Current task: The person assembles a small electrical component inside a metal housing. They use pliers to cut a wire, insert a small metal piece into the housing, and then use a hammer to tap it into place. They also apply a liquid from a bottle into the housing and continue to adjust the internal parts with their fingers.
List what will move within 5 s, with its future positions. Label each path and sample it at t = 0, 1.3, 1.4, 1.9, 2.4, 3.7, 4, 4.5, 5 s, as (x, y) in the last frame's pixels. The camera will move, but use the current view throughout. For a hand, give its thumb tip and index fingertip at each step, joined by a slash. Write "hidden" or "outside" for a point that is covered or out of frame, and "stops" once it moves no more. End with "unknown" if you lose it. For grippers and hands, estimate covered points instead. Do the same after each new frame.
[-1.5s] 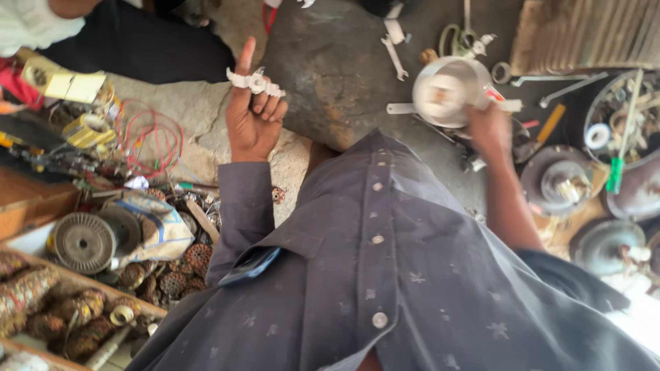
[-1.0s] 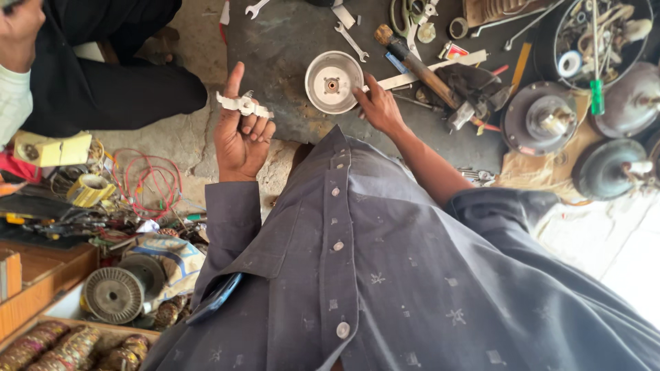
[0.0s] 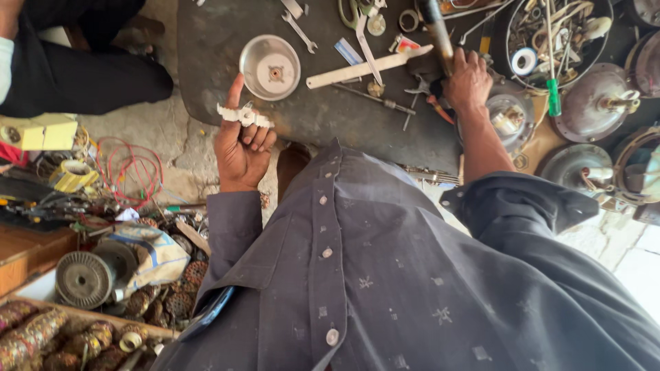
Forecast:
small metal mixer blade: (245, 115) (295, 112) (291, 103) (281, 96) (283, 91) (283, 101) (262, 164) (224, 291) (270, 250)
hammer with wooden handle: (438, 36) (358, 123) (345, 123) stops
left hand: (226, 112)/(239, 76) (289, 114)/(285, 78) (286, 107)/(279, 74) (265, 99)/(266, 67) (269, 95)/(265, 65) (272, 106)/(266, 74) (247, 172)/(242, 142) (212, 295)/(201, 271) (258, 258)/(266, 234)
right hand: (445, 80)/(456, 53) (370, 115)/(366, 95) (353, 131)/(343, 122) (313, 244)/(306, 252) (320, 211)/(308, 218) (304, 164)/(284, 161) (293, 139)/(281, 136) (283, 187)/(280, 185) (255, 184)/(257, 180)

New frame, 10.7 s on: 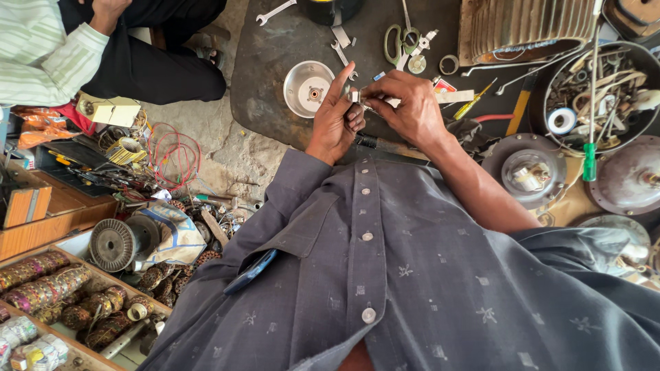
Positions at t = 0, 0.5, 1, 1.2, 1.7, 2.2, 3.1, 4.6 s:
small metal mixer blade: (354, 96) (351, 98) (339, 99) (340, 103) (331, 115) (339, 107) (328, 71) (324, 63)
red-handled pliers: hidden hidden (472, 123) (472, 123) (472, 123) (452, 117) (385, 136) (290, 139)
dark rag: (464, 134) (464, 134) (438, 132) (489, 96) (498, 94) stops
left hand: (353, 90)/(353, 63) (346, 93)/(346, 65) (332, 90)/(337, 64) (335, 101)/(342, 76) (315, 97)/(343, 109) (328, 87)/(342, 99) (320, 51)/(346, 55) (315, 43)/(344, 46)
right hand: (368, 101)/(368, 91) (386, 88)/(388, 80) (456, 138)/(448, 121) (487, 109)/(492, 87) (444, 143)/(443, 128) (436, 123)/(447, 110) (409, 141)/(400, 114) (395, 108)/(362, 94)

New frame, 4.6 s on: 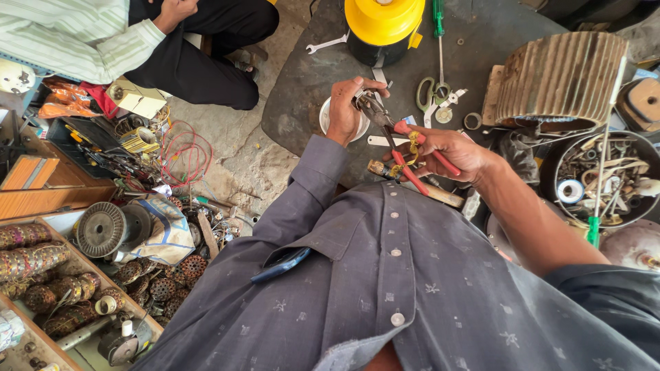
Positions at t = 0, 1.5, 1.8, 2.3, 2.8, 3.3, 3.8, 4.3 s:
small metal mixer blade: (362, 98) (361, 86) (357, 83) (354, 77) (357, 77) (363, 84) (358, 70) (354, 69)
red-handled pliers: (404, 142) (412, 139) (402, 137) (387, 133) (384, 132) (388, 137) (390, 132) (387, 131)
left hand: (358, 80)/(383, 87) (352, 66)/(377, 76) (346, 66)/(371, 71) (341, 60)/(371, 64) (337, 53)/(385, 60) (341, 59)/(386, 66) (345, 48)/(389, 53) (338, 51)/(378, 54)
right hand: (422, 151)/(391, 133) (436, 154)/(401, 145) (435, 146)/(402, 131) (411, 141)/(380, 131) (404, 154)/(378, 131) (407, 173)/(378, 152) (424, 163)/(381, 121) (417, 159)/(381, 126)

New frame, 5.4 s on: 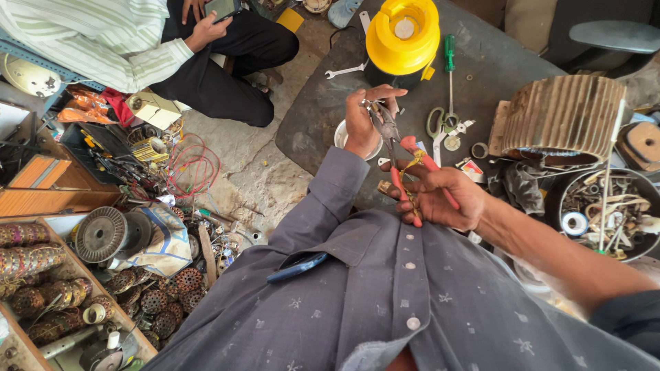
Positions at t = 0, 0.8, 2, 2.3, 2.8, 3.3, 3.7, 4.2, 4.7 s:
small metal mixer blade: (373, 105) (350, 150) (392, 142) (400, 139) (380, 128) (395, 137) (405, 145) (401, 134) (373, 149)
red-handled pliers: (401, 155) (449, 189) stops
left hand: (367, 91)/(405, 96) (357, 154)/(368, 130) (385, 145)/(393, 112) (392, 135)/(407, 103) (380, 123)/(394, 106) (393, 124)/(403, 119) (401, 131)/(415, 121) (392, 125)/(408, 97) (367, 114)/(372, 93)
right hand: (423, 187)/(385, 169) (450, 211)/(458, 186) (391, 157)/(394, 140) (394, 150)/(401, 134) (375, 142)/(386, 129) (392, 145)/(400, 137) (408, 155)/(406, 142) (409, 141)/(407, 132) (371, 155)/(377, 146)

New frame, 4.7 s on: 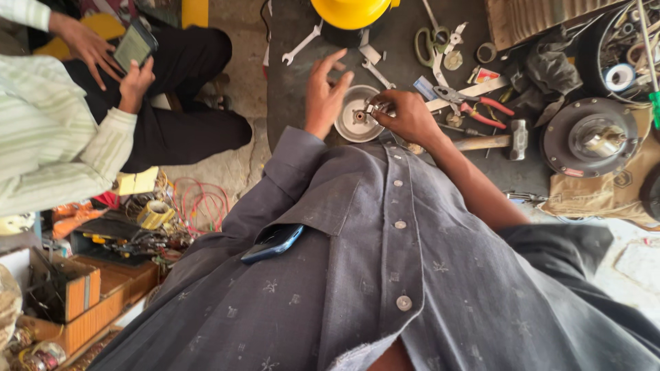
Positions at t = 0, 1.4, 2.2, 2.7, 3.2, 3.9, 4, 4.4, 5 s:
steel mixer jar with black base: (360, 113) (379, 111) (382, 113) (384, 113) (381, 112) (383, 118) (382, 114) (399, 81) (486, 100)
left hand: (352, 77)/(346, 52) (370, 115)/(370, 85) (374, 114)/(371, 80) (375, 116)/(372, 80) (374, 112)/(370, 77) (384, 113)/(361, 82) (377, 104)/(358, 78) (390, 88)/(360, 20) (480, 144)/(467, 35)
right hand: (377, 115)/(376, 103) (378, 112)/(381, 105) (385, 116)/(386, 101) (378, 104)/(393, 117) (375, 114)/(391, 116) (386, 117)/(391, 125) (385, 114)/(390, 115) (412, 98)/(408, 78) (448, 125)/(458, 75)

